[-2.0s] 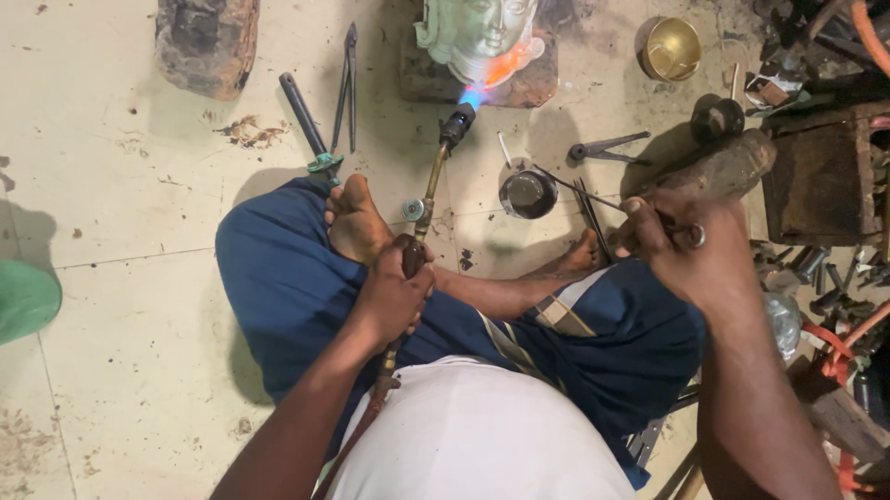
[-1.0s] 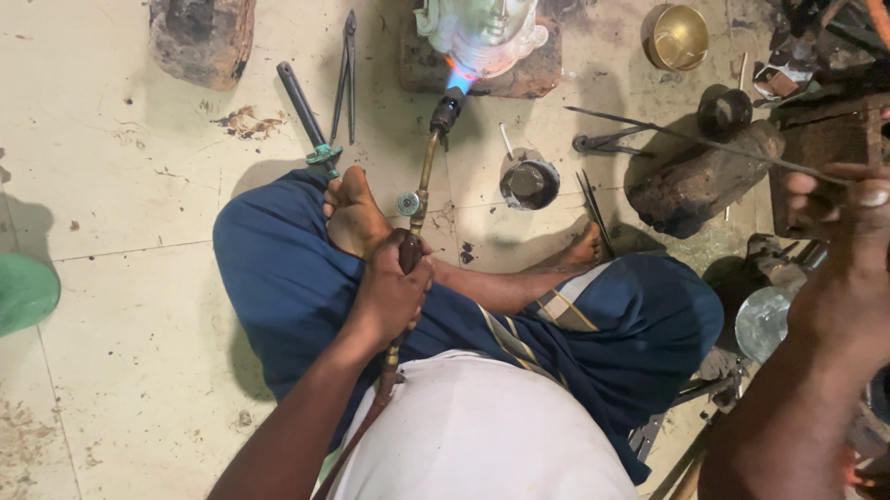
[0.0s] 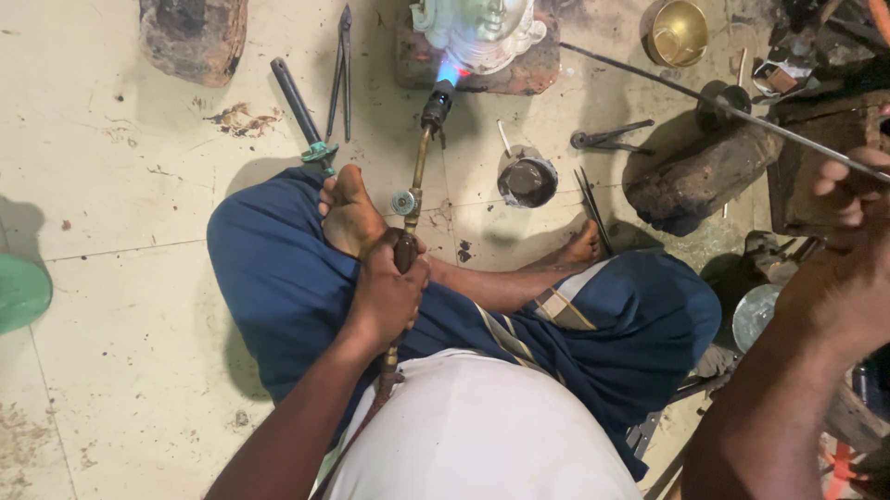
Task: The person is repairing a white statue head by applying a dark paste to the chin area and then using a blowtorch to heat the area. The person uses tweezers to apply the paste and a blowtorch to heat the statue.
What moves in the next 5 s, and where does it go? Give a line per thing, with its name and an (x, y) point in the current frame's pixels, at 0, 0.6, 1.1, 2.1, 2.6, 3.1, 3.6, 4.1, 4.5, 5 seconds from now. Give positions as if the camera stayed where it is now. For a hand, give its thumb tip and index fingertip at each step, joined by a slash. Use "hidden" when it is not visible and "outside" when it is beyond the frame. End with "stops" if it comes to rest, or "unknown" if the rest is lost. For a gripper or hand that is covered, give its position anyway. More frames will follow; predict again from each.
brass gas blowtorch: (413, 208) (417, 208) (429, 210) (429, 208) stops
long metal rod with looped end: (734, 112) (717, 127) (704, 131) (687, 112) (695, 115) (710, 118) (703, 111) (686, 117) (687, 115) (672, 113)
right hand: (889, 216)/(843, 193) (872, 214)/(830, 197) (853, 204)/(811, 197) (768, 135)/(793, 136) (778, 148)/(803, 145) (802, 160)/(830, 155) (796, 147)/(817, 143) (766, 146)/(802, 143) (764, 150)/(804, 148) (750, 137)/(782, 140)

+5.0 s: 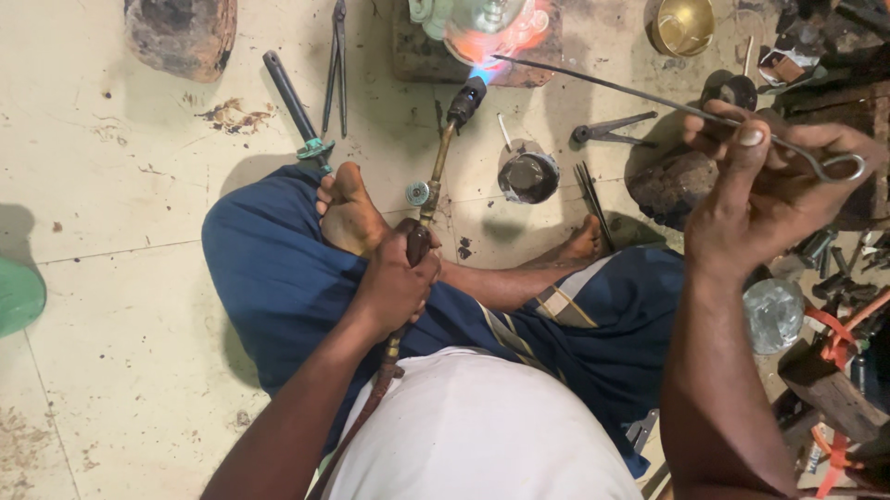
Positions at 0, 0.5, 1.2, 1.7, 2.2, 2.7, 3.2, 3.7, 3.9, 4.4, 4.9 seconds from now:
long metal rod with looped end: (679, 106) (676, 105) (678, 106) (693, 103) (715, 105) (716, 109) (684, 108) (678, 109) (678, 109) stops
right hand: (760, 130)/(793, 134) (750, 126)/(786, 127) (749, 128)/(783, 130) (778, 130)/(805, 126) (802, 144)/(829, 136) (802, 146)/(834, 140) (762, 134)/(791, 135) (752, 130)/(783, 135) stops

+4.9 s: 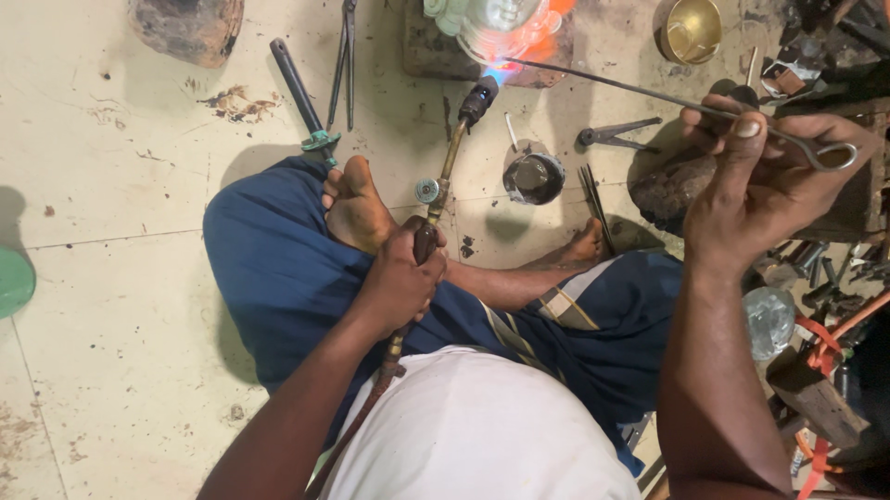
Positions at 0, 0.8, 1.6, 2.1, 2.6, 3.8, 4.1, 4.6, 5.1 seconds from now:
long metal rod with looped end: (681, 101) (688, 102) (709, 96) (701, 92) (710, 96) (706, 94) (710, 92) (699, 73) (704, 65)
right hand: (754, 121)/(786, 126) (767, 123)/(798, 120) (785, 125)/(812, 125) (781, 116)/(806, 114) (785, 118)/(809, 116) (778, 119)/(813, 117) (788, 115)/(813, 112) (767, 81)/(803, 85) (780, 83)/(816, 74)

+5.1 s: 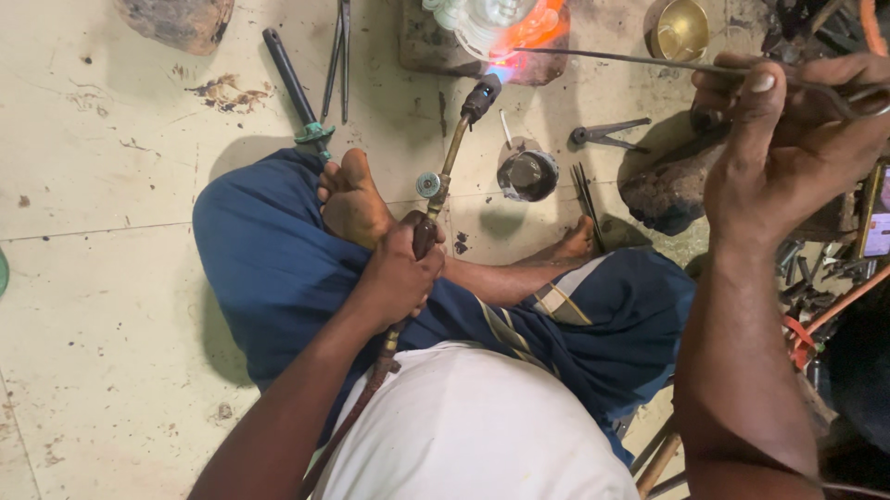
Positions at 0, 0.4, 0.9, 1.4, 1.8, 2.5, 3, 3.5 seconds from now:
long metal rod with looped end: (702, 67) (709, 66) (722, 80) (716, 75) (708, 82) stops
right hand: (775, 85)/(810, 78) (782, 79)/(811, 78) (793, 109)/(830, 102) (787, 97)/(819, 98) (775, 102)/(807, 104) (770, 100)/(804, 102) (779, 100)/(813, 102) (796, 97)/(825, 100)

